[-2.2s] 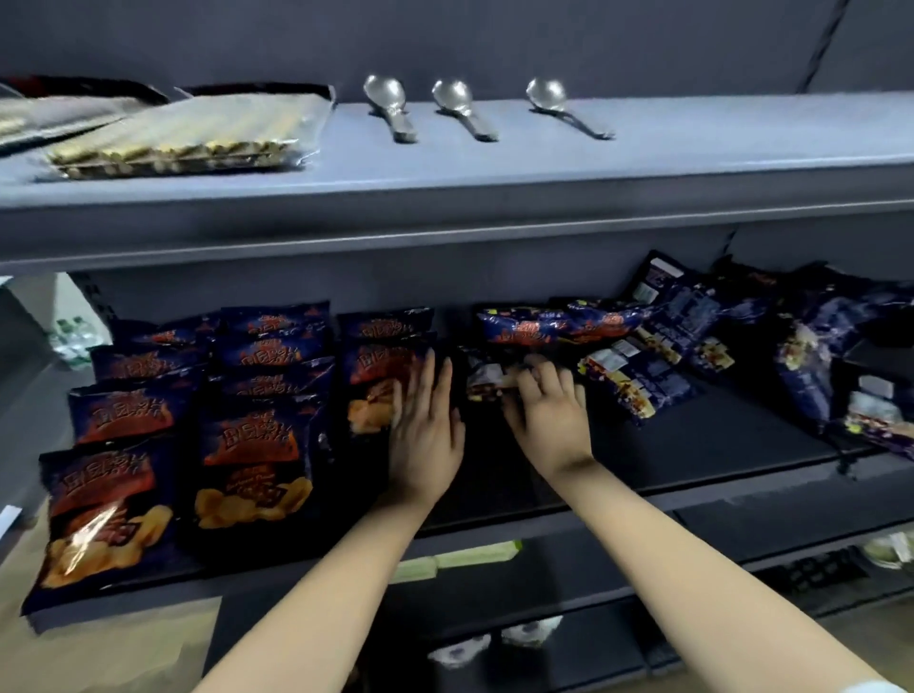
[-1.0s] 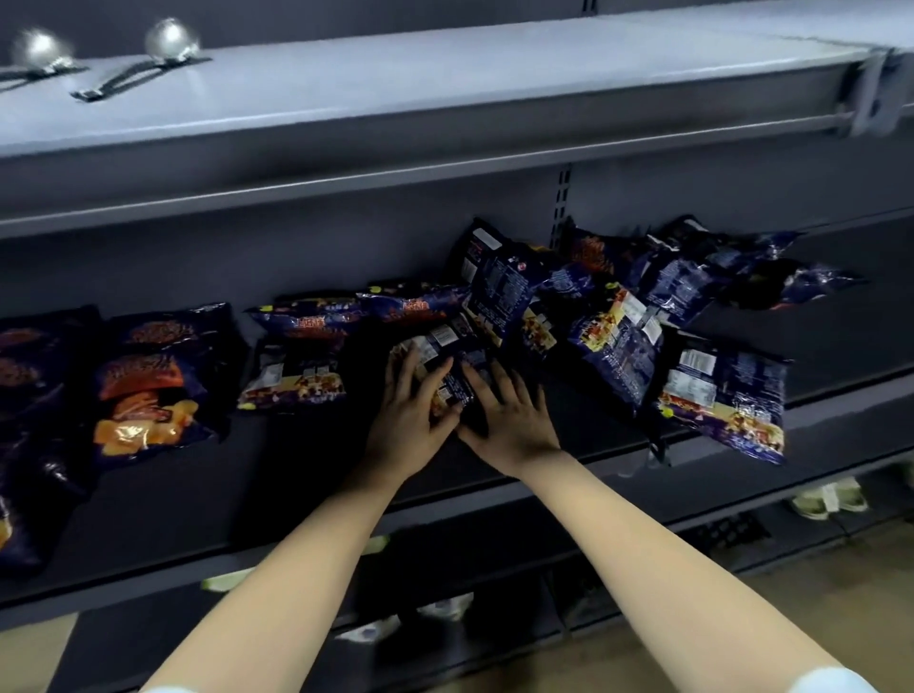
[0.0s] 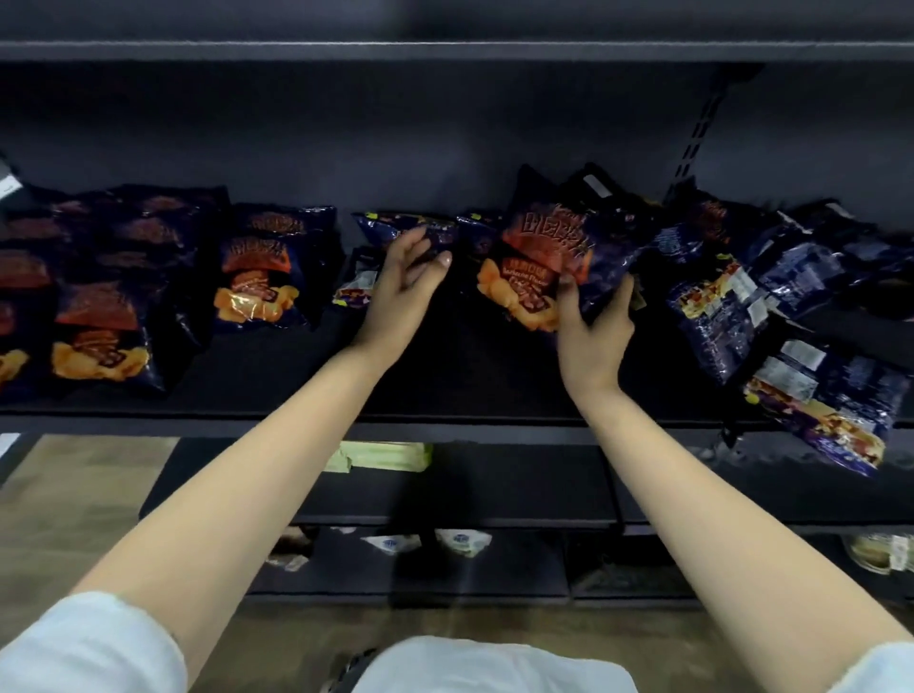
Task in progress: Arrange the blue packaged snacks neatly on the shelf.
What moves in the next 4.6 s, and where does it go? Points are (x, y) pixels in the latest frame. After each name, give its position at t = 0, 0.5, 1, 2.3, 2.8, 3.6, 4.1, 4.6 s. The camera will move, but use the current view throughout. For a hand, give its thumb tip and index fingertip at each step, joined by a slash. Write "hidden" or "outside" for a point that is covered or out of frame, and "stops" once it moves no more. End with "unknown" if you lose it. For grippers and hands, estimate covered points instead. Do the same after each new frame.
blue snack bag: (550, 260) (314, 316) (247, 314) (234, 307) (231, 302) (227, 288) stops
blue snack bag: (358, 280) (358, 280) (358, 280) (358, 280) (358, 280) (358, 280) (406, 296) (412, 296)
left hand: (447, 259)/(433, 233) (291, 326)/(276, 302) (245, 342)/(188, 291) (244, 337)/(226, 295) (247, 337)/(212, 292) (311, 324)/(310, 265) (394, 338)/(366, 292) (319, 316)/(326, 302)
right hand: (569, 278)/(597, 258) (330, 327)/(343, 287) (258, 358)/(299, 283) (266, 338)/(278, 288) (267, 338)/(281, 290) (363, 320)/(363, 273) (445, 352)/(396, 308) (452, 307)/(443, 276)

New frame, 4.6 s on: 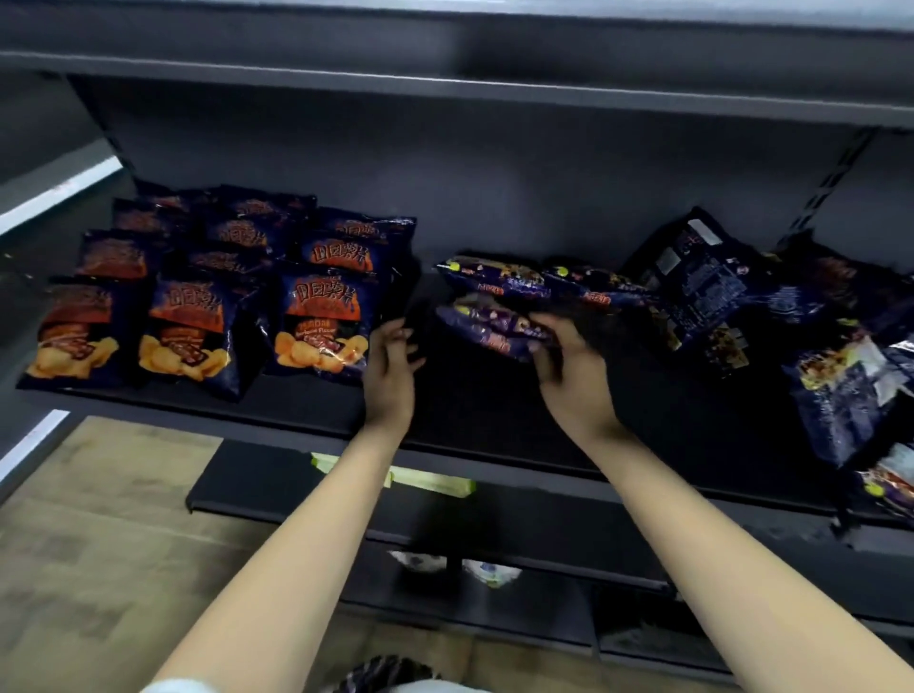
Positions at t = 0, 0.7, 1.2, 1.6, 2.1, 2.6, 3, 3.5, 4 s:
blue snack bag: (496, 327) (495, 365) (376, 324) (310, 351) (316, 352) (321, 348) (321, 348) (325, 348) (295, 355)
left hand: (398, 337)/(405, 323) (489, 372)/(459, 336) (354, 350)/(304, 288) (297, 382)/(250, 320) (292, 371)/(256, 310) (294, 370)/(260, 310) (291, 370)/(260, 315) (291, 368)/(249, 314) (355, 323)/(335, 263)
right hand: (538, 345)/(533, 311) (498, 383)/(540, 336) (389, 368)/(439, 293) (314, 388)/(352, 318) (306, 386)/(357, 330) (302, 376)/(360, 328) (293, 375)/(364, 326) (297, 377)/(372, 332) (366, 337)/(409, 295)

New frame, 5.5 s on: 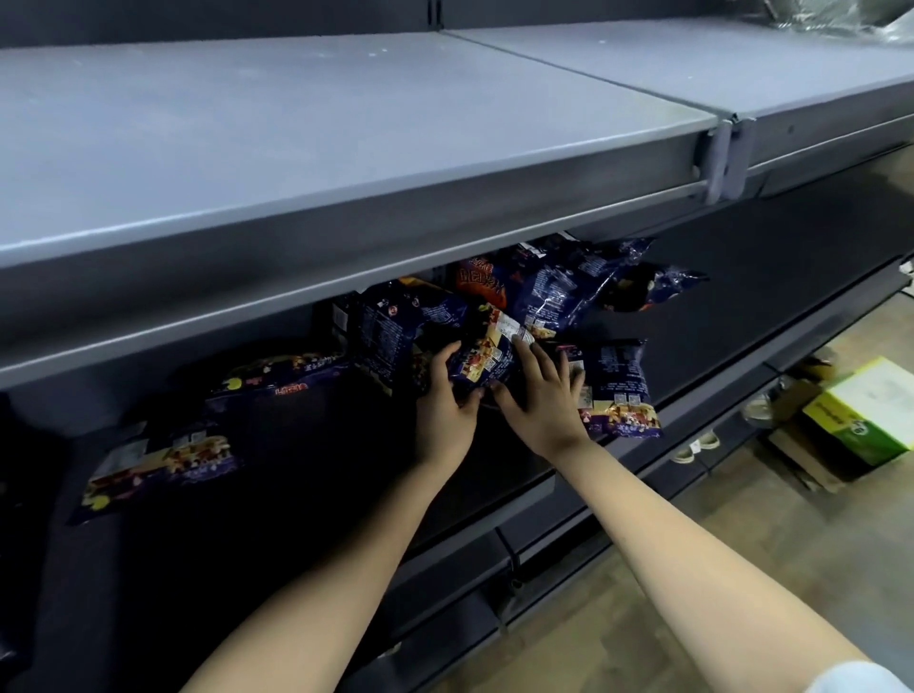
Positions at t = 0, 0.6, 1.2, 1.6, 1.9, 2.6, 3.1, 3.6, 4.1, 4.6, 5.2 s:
blue snack bag: (157, 464) (157, 464) (157, 464) (157, 464) (157, 464) (135, 433) (265, 419) (301, 410) (295, 423) (302, 420) (302, 420)
blue snack bag: (278, 379) (278, 379) (278, 379) (278, 379) (278, 379) (243, 394) (363, 394) stops
blue snack bag: (486, 350) (490, 341) (480, 382) (316, 408) (222, 501) (206, 506) (199, 515) (188, 518) (203, 518) (203, 514) (189, 444)
left hand: (478, 394)/(455, 346) (462, 394)/(445, 353) (461, 409)/(423, 367) (227, 467)/(181, 431) (145, 552)/(77, 523) (85, 589)/(18, 580) (87, 589)/(21, 583) (87, 589)/(20, 582) (93, 593)/(32, 577) (88, 594)/(6, 572) (111, 531)/(9, 481)
right hand: (495, 382)/(519, 335) (485, 407)/(516, 337) (462, 420)/(487, 365) (331, 450)/(332, 416) (255, 472)/(236, 493) (82, 449)/(99, 444) (231, 415)/(220, 404) (281, 404)/(269, 394) (263, 433)/(224, 402) (151, 568)/(173, 494) (161, 508)/(169, 429)

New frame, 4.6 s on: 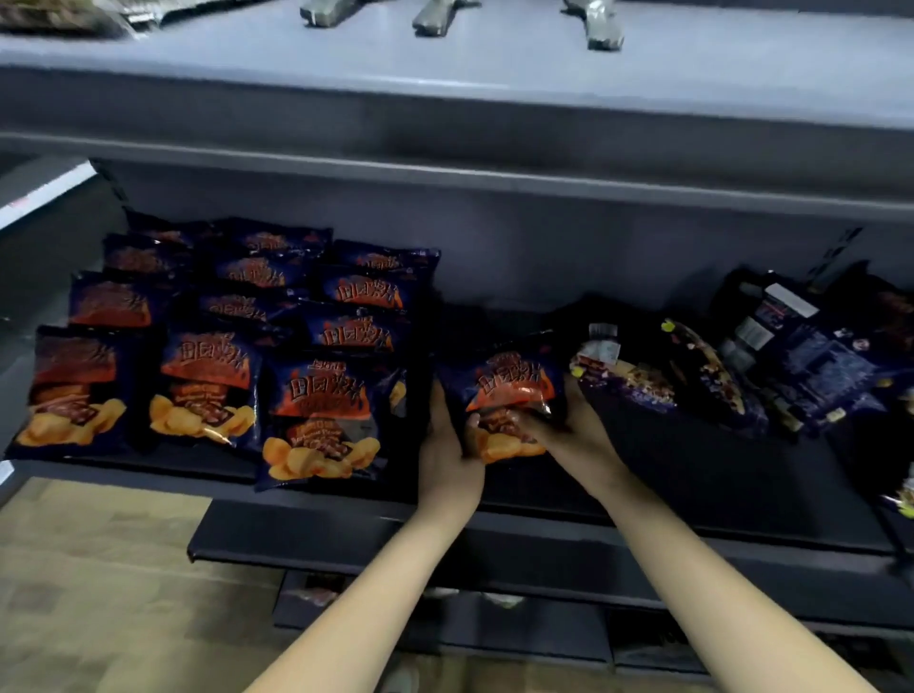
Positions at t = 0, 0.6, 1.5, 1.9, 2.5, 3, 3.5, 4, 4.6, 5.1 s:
blue snack bag: (508, 402) (515, 345) (485, 307) (485, 301) stops
left hand: (474, 411)/(435, 369) (487, 378)/(454, 312) (467, 367)/(440, 325) (486, 370)/(444, 325) (481, 370)/(470, 313) (290, 442)/(267, 384) (307, 415)/(284, 358) (306, 411)/(286, 356) (297, 414)/(275, 359) (290, 420)/(265, 361)
right hand: (508, 417)/(530, 374) (520, 380)/(545, 325) (505, 361)/(522, 321) (513, 363)/(515, 338) (500, 367)/(491, 334) (343, 445)/(352, 372) (328, 429)/(347, 354) (325, 427)/(347, 355) (347, 409)/(372, 352) (380, 408)/(403, 357)

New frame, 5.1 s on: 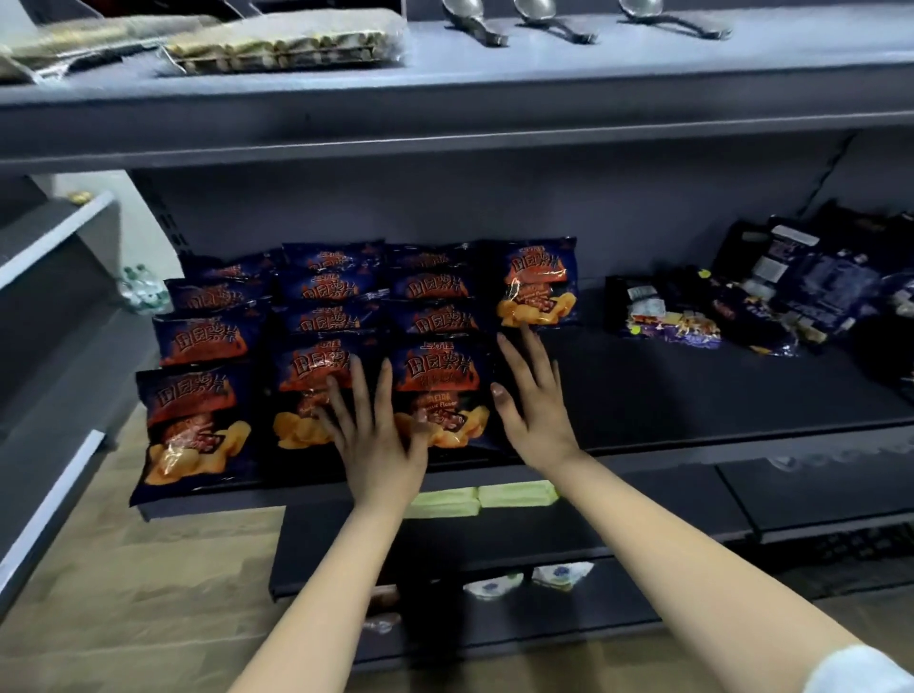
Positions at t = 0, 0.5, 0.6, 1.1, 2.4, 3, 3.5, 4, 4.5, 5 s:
blue snack bag: (745, 312) (745, 312) (745, 312) (750, 309) (784, 318) (611, 338) (555, 320) (548, 311) (544, 306) (551, 297)
left hand: (423, 404)/(383, 358) (560, 345)/(520, 295) (615, 337)/(574, 286) (772, 363)/(768, 295) (783, 326)/(766, 302) (599, 353)/(600, 331) (552, 360)/(507, 319) (546, 364)/(521, 318) (563, 364)/(538, 314) (571, 373)/(590, 332)
right hand: (497, 379)/(502, 333) (585, 371)/(580, 322) (628, 356)/(624, 308) (799, 359)/(824, 294) (834, 318)/(838, 291) (625, 358)/(631, 317) (580, 356)/(596, 301) (586, 364)/(582, 344) (593, 359)/(593, 344) (603, 353)/(604, 344)

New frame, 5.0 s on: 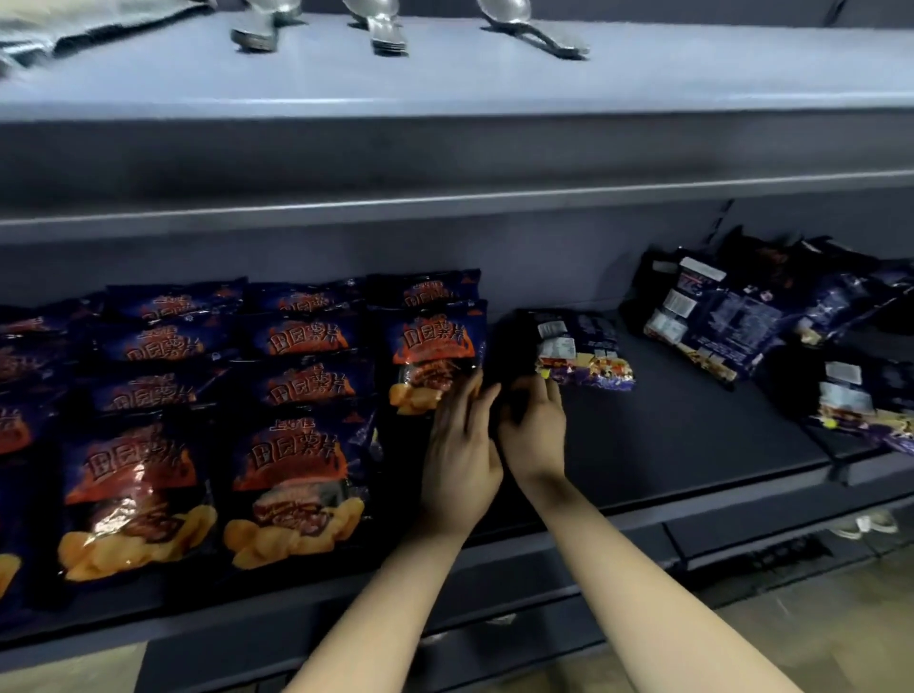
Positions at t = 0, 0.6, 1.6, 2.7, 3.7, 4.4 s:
blue snack bag: (583, 350) (591, 338) (608, 355) (470, 420) (450, 398) (448, 399)
left hand: (471, 436)/(490, 386) (578, 347)/(574, 307) (605, 379)/(574, 339) (436, 456)/(405, 441) (450, 460)/(425, 409) (454, 456)/(424, 407)
right hand: (510, 404)/(511, 393) (589, 363)/(592, 314) (622, 374)/(623, 342) (488, 453)/(492, 399) (467, 444)/(470, 384) (461, 444)/(465, 389)

